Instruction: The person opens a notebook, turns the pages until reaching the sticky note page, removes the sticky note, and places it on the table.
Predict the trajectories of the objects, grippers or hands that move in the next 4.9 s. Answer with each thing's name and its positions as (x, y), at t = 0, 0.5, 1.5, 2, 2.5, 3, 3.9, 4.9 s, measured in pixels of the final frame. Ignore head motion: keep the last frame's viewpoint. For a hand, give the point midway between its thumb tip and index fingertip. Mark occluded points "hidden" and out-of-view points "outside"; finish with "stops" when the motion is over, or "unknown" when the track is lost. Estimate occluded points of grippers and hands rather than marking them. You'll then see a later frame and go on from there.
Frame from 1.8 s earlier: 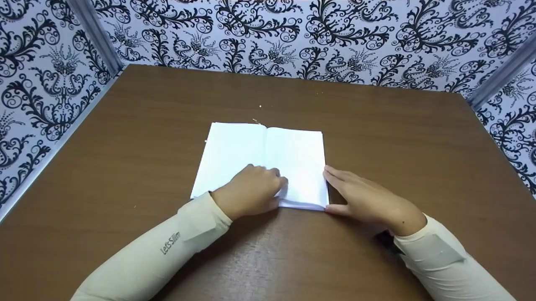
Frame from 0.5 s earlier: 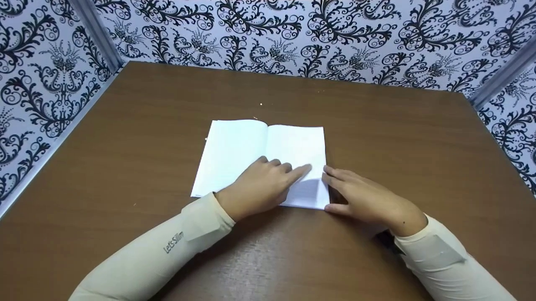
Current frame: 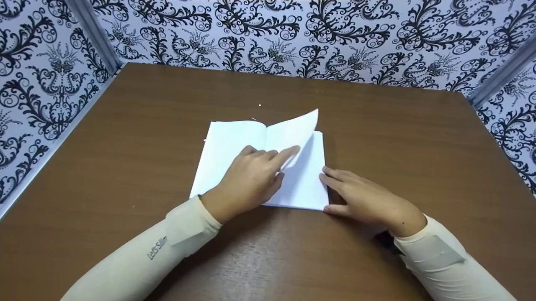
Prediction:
left hand: (290, 162) (263, 149) (222, 156) (211, 166) (209, 171) (213, 177) (266, 184) (280, 192)

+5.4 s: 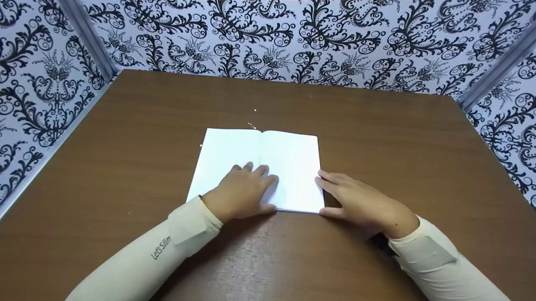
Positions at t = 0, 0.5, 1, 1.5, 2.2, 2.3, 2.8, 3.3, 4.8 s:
left hand: (276, 197) (275, 195) (277, 195) (278, 194) (286, 176) (287, 172) (281, 162) (272, 152) (231, 160)

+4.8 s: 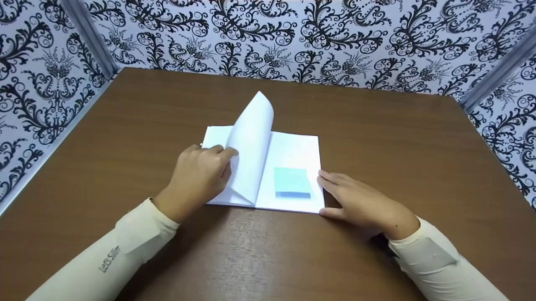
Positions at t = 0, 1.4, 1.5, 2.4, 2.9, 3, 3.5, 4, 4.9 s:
left hand: (231, 159) (210, 178) (209, 178) (214, 184) (254, 180) (259, 181) (268, 187) stops

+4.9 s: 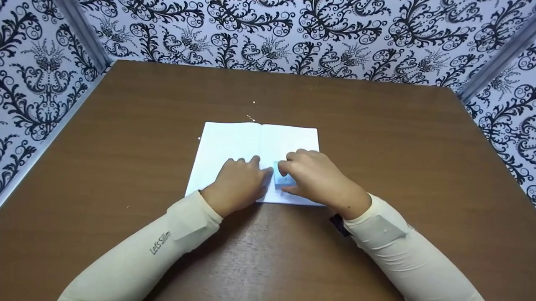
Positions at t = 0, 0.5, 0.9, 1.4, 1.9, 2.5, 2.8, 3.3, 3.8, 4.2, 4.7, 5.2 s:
blue sticky note: (283, 176) (282, 174) (281, 168) (284, 166) (291, 162) (298, 157) (300, 155) (303, 152) (304, 149) (307, 147) (309, 145) (313, 138)
right hand: (285, 185) (289, 185) (289, 176) (294, 170) (299, 164) (308, 158) (310, 155) (312, 152) (313, 148) (318, 147) (323, 145) (325, 143)

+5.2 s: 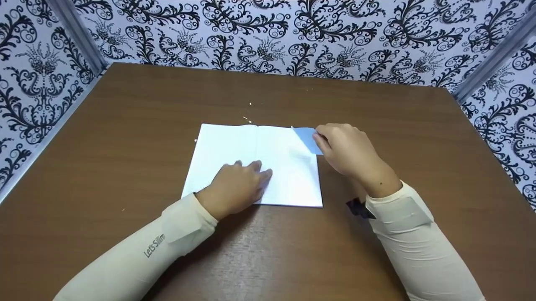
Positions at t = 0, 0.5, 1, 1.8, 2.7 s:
blue sticky note: (308, 140) (315, 131) (328, 144) (325, 156) (329, 160)
right hand: (320, 144) (322, 133) (335, 145) (336, 163) (336, 174)

